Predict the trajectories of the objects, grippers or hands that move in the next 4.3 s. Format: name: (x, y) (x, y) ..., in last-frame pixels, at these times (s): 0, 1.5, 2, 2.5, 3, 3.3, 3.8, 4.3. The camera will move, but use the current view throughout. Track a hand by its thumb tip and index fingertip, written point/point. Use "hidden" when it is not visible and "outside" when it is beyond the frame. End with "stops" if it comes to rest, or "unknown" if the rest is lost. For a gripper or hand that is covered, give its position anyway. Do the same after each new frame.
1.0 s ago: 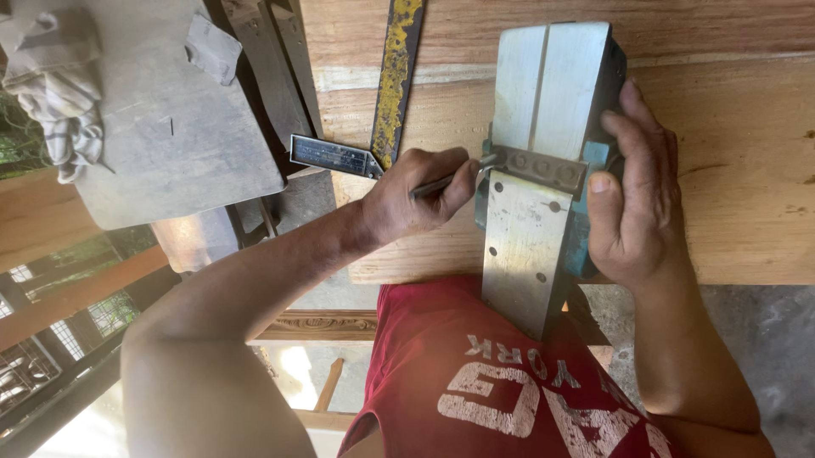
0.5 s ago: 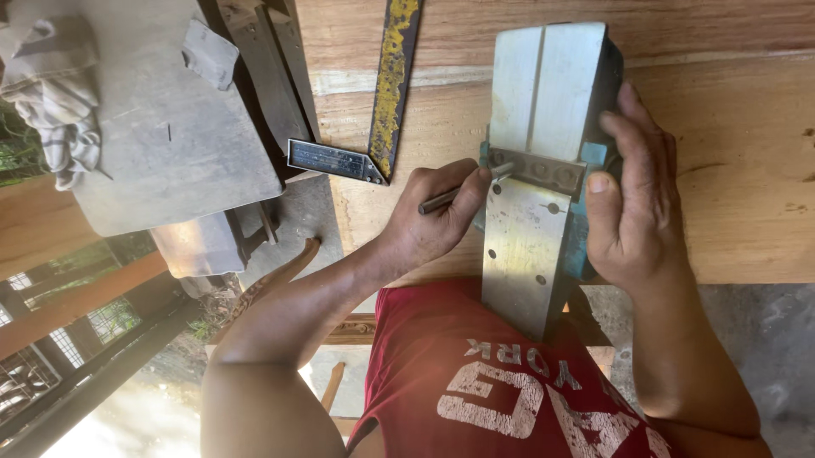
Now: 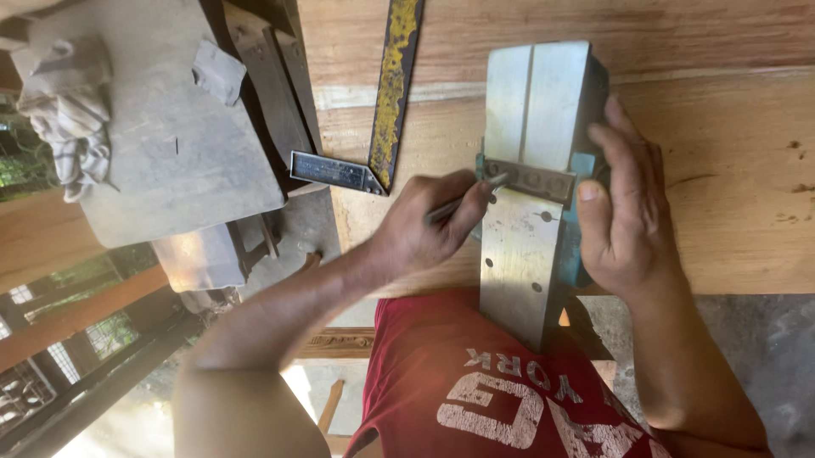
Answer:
teal electric hand planer: (537, 190) (524, 182) (528, 178) (533, 182) (531, 177) (529, 176) (529, 173) (533, 180)
slim metal socket wrench: (467, 198) (434, 219) (486, 209) (496, 204) (471, 192) (469, 192) (446, 180) (455, 185)
left hand: (489, 186)/(487, 206) (437, 204)/(444, 234) (503, 201)/(493, 229) (517, 206)/(517, 208) (488, 178)/(494, 208) (496, 190)/(485, 207) (457, 164)/(457, 199) (475, 175)/(473, 195)
right hand: (592, 174)/(598, 119) (582, 181)/(613, 171) (575, 174)/(609, 173) (576, 175)/(613, 174) (589, 178)/(621, 172) stops

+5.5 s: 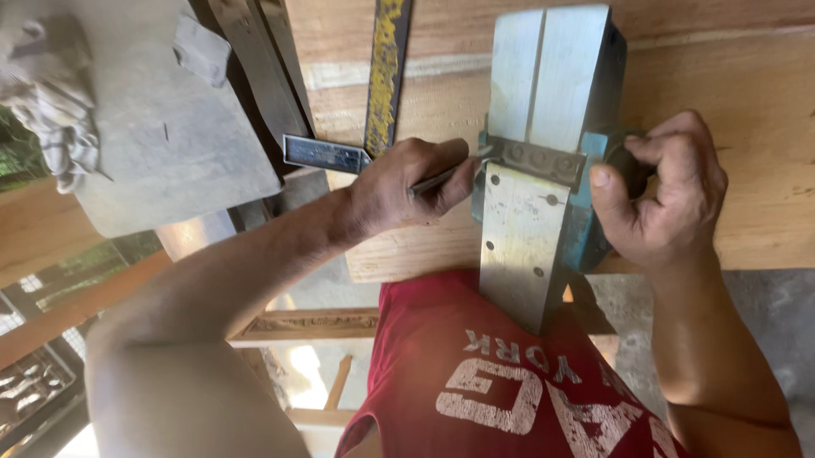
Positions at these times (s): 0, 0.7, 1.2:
teal electric hand planer: (544, 168) (535, 176) (512, 196)
slim metal socket wrench: (452, 173) (461, 233) (389, 246)
left hand: (477, 173)/(457, 182) (516, 280)/(462, 211) (422, 241)/(419, 226)
right hand: (595, 167)/(638, 159) (587, 182)/(583, 168) (597, 226)/(585, 216)

